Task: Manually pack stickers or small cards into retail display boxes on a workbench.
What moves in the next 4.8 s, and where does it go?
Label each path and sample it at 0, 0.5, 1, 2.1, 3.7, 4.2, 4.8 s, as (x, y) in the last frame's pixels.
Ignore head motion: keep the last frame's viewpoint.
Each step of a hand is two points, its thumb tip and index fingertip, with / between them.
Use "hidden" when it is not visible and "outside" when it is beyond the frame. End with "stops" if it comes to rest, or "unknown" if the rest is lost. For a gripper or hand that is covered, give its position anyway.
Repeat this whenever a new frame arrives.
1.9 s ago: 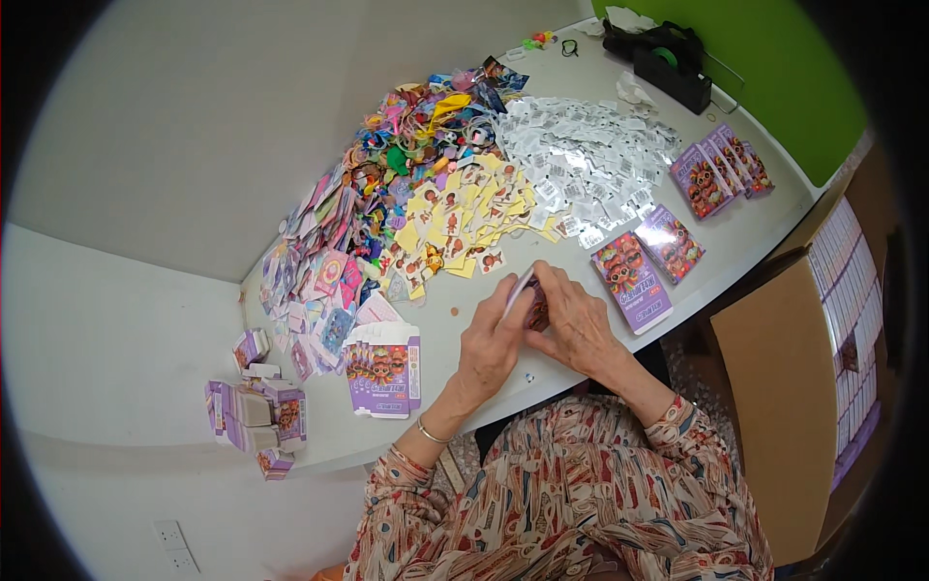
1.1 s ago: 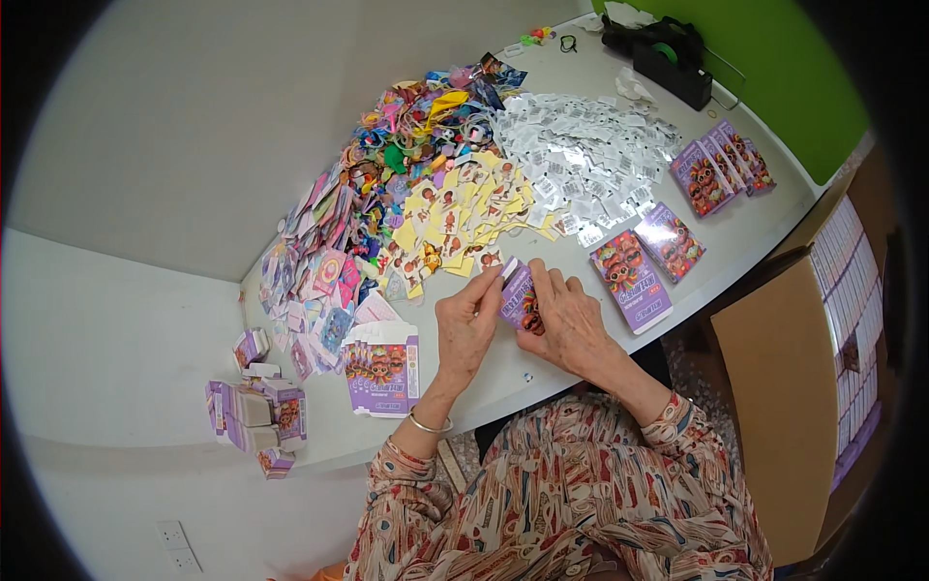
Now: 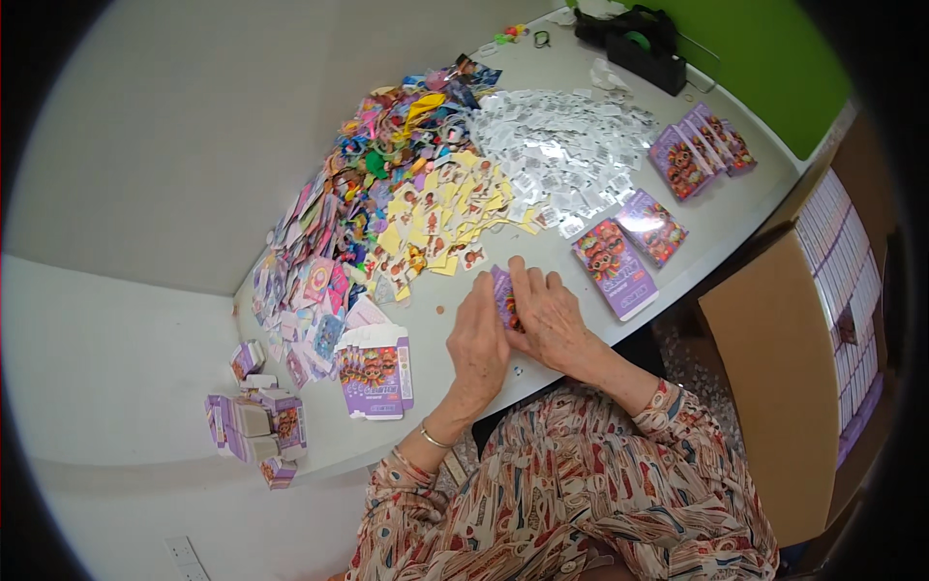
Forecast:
purple cartoon retail box: (507, 299) (538, 287) (520, 284) stops
purple cartoon retail box: (613, 267) (605, 257) (556, 258) (595, 269) stops
left hand: (491, 309)/(486, 274) (529, 283)/(521, 251) (553, 276)/(548, 253) (474, 252)/(463, 247) (520, 197)/(514, 188) (509, 185)/(506, 182) (515, 209)/(509, 184)
right hand: (508, 332)/(517, 258) (600, 302)/(635, 251) (587, 314)/(613, 221) (601, 308)/(617, 240) stops

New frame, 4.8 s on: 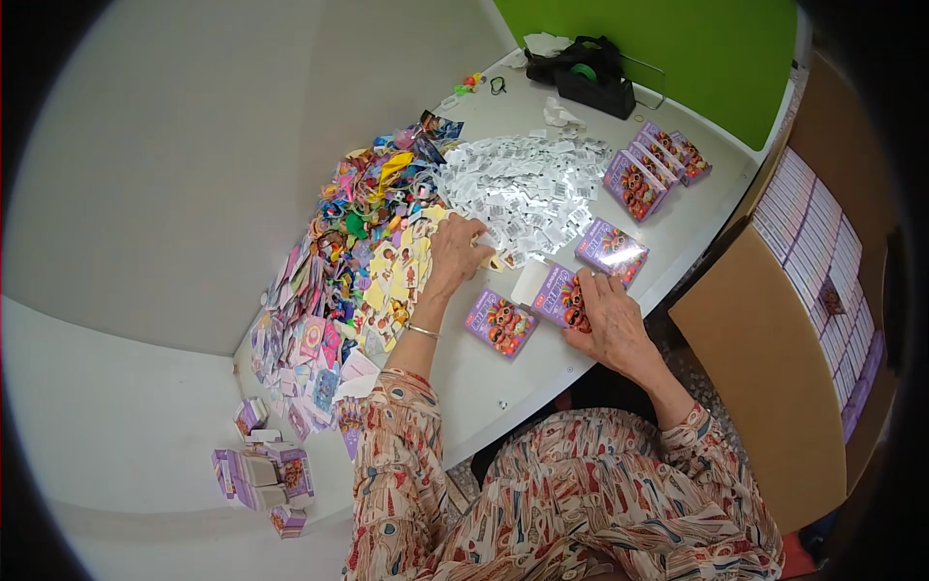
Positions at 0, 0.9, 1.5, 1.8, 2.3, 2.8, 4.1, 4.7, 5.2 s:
purple cartoon retail box: (563, 299) (559, 297) (537, 278) (533, 293) (533, 291) (523, 297) (533, 297) (536, 287) (540, 287)
pink card packet: hidden hidden hidden hidden hidden hidden (489, 283) (514, 277) (518, 277)
left hand: (488, 253)/(480, 230) (485, 228)/(479, 226) (491, 261)/(496, 251) (514, 282)/(520, 266) (340, 325)/(332, 328) (322, 331)/(314, 335) (474, 267)/(471, 258) (400, 192)/(404, 194) (428, 189)/(421, 171)
right hand: (574, 333)/(584, 273) (570, 331)/(581, 273) (544, 314)/(558, 257) (536, 327)/(546, 261) (528, 324)/(542, 261) (523, 327)/(536, 261) (538, 328)/(539, 264) (533, 312)/(554, 253) (536, 315)/(556, 256)

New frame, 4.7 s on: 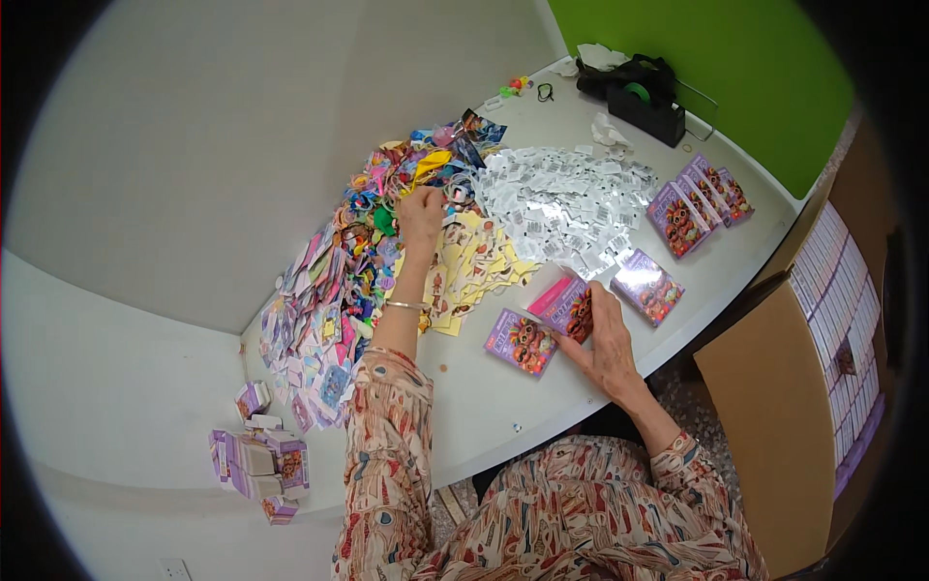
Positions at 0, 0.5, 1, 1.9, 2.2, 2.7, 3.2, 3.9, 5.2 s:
teal elastic band: hidden hidden (457, 206) (484, 300) (479, 283) (528, 292) hidden hidden hidden
black hair tie with pink charm: hidden hidden (464, 225) (486, 323) stops
left hand: (442, 191)/(446, 195) (470, 191)/(465, 172) (452, 225)/(449, 220) (483, 307)/(475, 290) (461, 282)/(460, 271) (503, 296)/(516, 281) (535, 319)/(546, 303) (472, 269)/(465, 261) (562, 327)/(560, 309)
right hand: (564, 336)/(594, 280) (565, 339)/(596, 283) (565, 338)/(597, 284) (571, 329)/(603, 277) (569, 335)/(596, 279) (569, 355)/(586, 290) (572, 358)/(582, 296) (577, 350)/(593, 287) (569, 350)/(593, 287)

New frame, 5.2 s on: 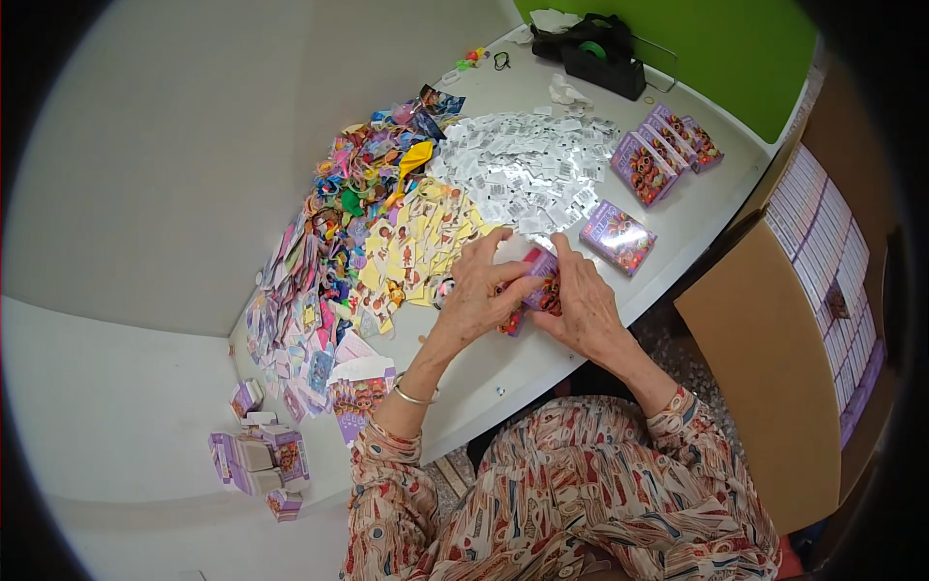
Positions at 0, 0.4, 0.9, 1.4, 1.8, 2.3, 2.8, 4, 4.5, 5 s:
purple cartoon retail box: (543, 282) (549, 276) (551, 283) (557, 285) (555, 294) (556, 301) (550, 299) (518, 305) (512, 308) (544, 320)
purple cartoon retail box: (618, 237) (618, 237) (618, 237) (618, 237) (618, 237) (618, 237) (618, 237) (617, 234) (599, 245) (566, 280)
left hand: (531, 286)/(527, 268) (528, 297)/(518, 263) (541, 292)/(534, 263) (547, 279)/(543, 262) (536, 281)/(537, 261) (536, 311)/(544, 274) (531, 306)/(530, 283) (529, 328)/(486, 276) (519, 335)/(473, 279) (533, 325)/(517, 294)
right hand: (541, 309)/(558, 242) (542, 305)/(565, 232) (548, 313)/(560, 246) (552, 314)/(565, 247) (551, 322)/(562, 256) (545, 327)/(560, 257) (541, 321)/(560, 256) (614, 261)/(630, 225) (593, 265)/(613, 230) (574, 276)/(584, 251)

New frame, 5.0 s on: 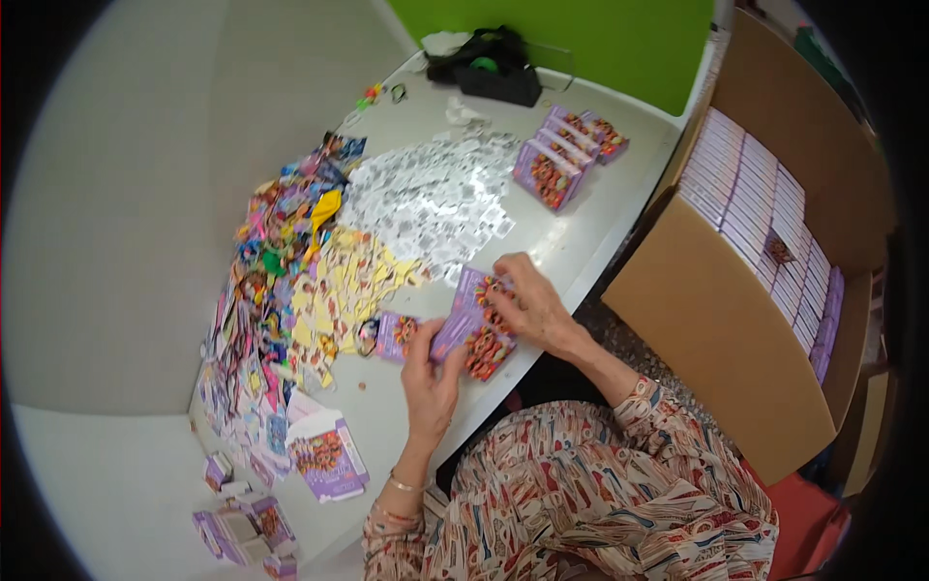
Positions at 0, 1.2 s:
purple cartoon retail box: (399, 337) (468, 320)
purple cartoon retail box: (473, 344) (477, 298)
purple cartoon retail box: (486, 301) (483, 277)
left hand: (463, 351)/(441, 324) (493, 352)/(446, 303)

